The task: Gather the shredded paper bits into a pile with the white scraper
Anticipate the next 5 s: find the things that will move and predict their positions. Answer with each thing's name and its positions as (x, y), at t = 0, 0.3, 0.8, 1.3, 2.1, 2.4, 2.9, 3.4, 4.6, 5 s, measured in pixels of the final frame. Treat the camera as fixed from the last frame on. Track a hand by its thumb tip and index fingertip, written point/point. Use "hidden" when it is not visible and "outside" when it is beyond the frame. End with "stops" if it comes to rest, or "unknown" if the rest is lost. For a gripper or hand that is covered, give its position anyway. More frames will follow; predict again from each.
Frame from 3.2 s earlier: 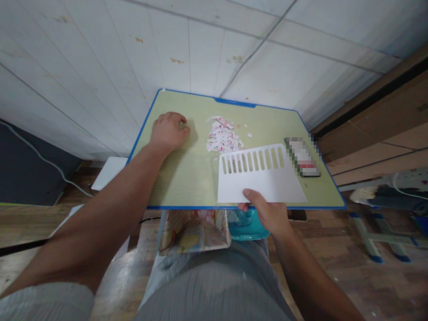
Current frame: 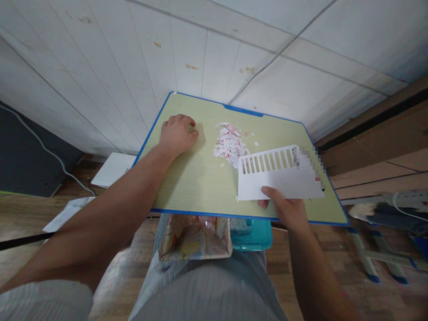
white slotted scraper: (276, 176) (279, 178) (276, 180) (279, 167) (243, 144) (251, 160) (287, 177) (294, 180) (282, 175) (286, 183)
right hand: (260, 187)/(265, 201) (263, 189)/(269, 201) (264, 196)/(270, 203) (262, 176)/(265, 190) (229, 160)/(233, 174) (240, 175)/(246, 187) (269, 187)/(274, 201) (274, 188)/(279, 206) (263, 185)/(266, 202) (270, 194)/(277, 207)

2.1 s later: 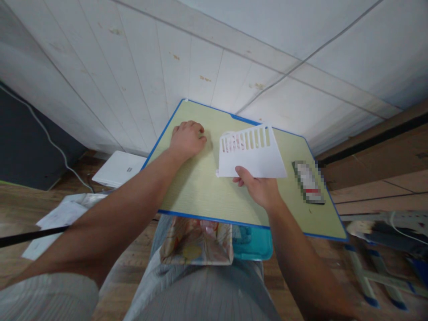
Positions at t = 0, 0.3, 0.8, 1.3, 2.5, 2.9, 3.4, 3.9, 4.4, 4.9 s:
white slotted scraper: (250, 153) (257, 169) (290, 188) (297, 192) (285, 186) (289, 194) (293, 188) (281, 172) (283, 181) (287, 189)
left hand: (203, 138)/(205, 133) (202, 138)/(205, 133) (202, 138)/(203, 133) (201, 137)/(202, 132) (202, 137)/(203, 133) (202, 137)/(203, 133) (200, 136)/(202, 132) (202, 130)/(202, 131) stops
right hand: (236, 167)/(238, 181) (246, 182)/(251, 194) (273, 197)/(277, 211) (278, 198)/(282, 216) (267, 193)/(268, 211) (273, 203)/(279, 217) (277, 193)/(279, 206) (265, 178)/(263, 189) (267, 187)/(266, 204) (274, 199)/(279, 213)

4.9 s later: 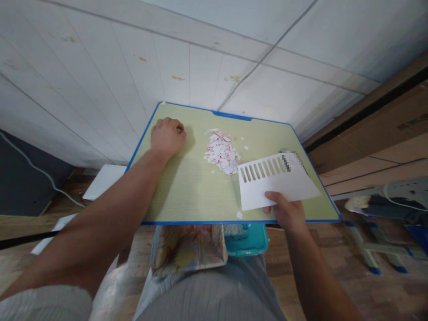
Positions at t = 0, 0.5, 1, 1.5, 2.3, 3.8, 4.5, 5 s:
white slotted scraper: (274, 182) (269, 186) (269, 184) (269, 184) (273, 181) hidden (251, 132) (232, 131)

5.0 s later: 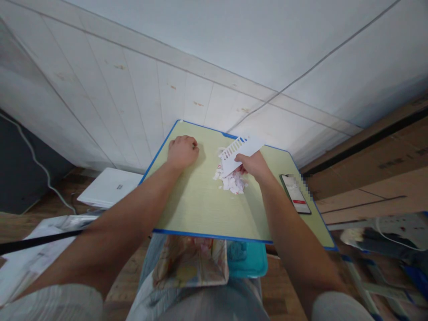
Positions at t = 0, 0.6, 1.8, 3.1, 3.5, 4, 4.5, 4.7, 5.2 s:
white slotted scraper: (241, 152) (234, 153) (254, 178) (281, 207) (283, 192) (247, 158) (240, 166) (249, 180) (280, 202)
left hand: (194, 148)/(197, 147) (193, 148)/(197, 147) (194, 144)/(197, 144) (199, 150)/(202, 146) (204, 147)/(206, 143) (194, 141)/(195, 136) (200, 143)/(203, 138) (202, 144)/(205, 139) (204, 145)/(205, 139)
right hand: (233, 160)/(233, 161) (227, 160)/(227, 162) (240, 187)/(242, 202) (265, 217)/(270, 228) (266, 198)/(267, 212) (230, 168)/(236, 180) (225, 177)/(230, 188) (233, 191)/(239, 205) (265, 213)/(268, 227)

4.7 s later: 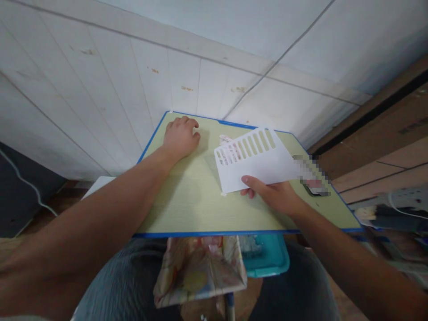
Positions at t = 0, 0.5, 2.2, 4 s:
white slotted scraper: (255, 162) (296, 183) (237, 167) (251, 136)
right hand: (238, 177)/(248, 193) (280, 198)/(285, 214) (240, 191)/(239, 190) (236, 158)/(240, 169)

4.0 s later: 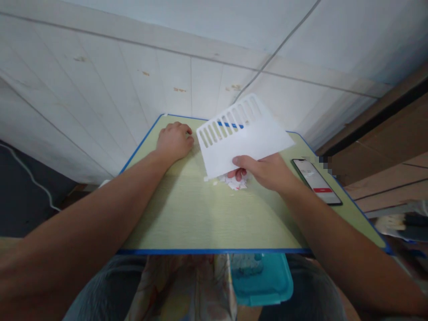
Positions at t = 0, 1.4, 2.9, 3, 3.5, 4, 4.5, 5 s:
white slotted scraper: (243, 138) (230, 194) (259, 131) (261, 130) (289, 128) (298, 172) (311, 179) (297, 181)
right hand: (226, 164)/(232, 176) (242, 216)/(249, 216) (243, 153)/(247, 158) (244, 152)/(248, 159) (265, 150)/(267, 161) (280, 181)/(281, 187) (284, 184)/(285, 191) (280, 191)/(279, 207)

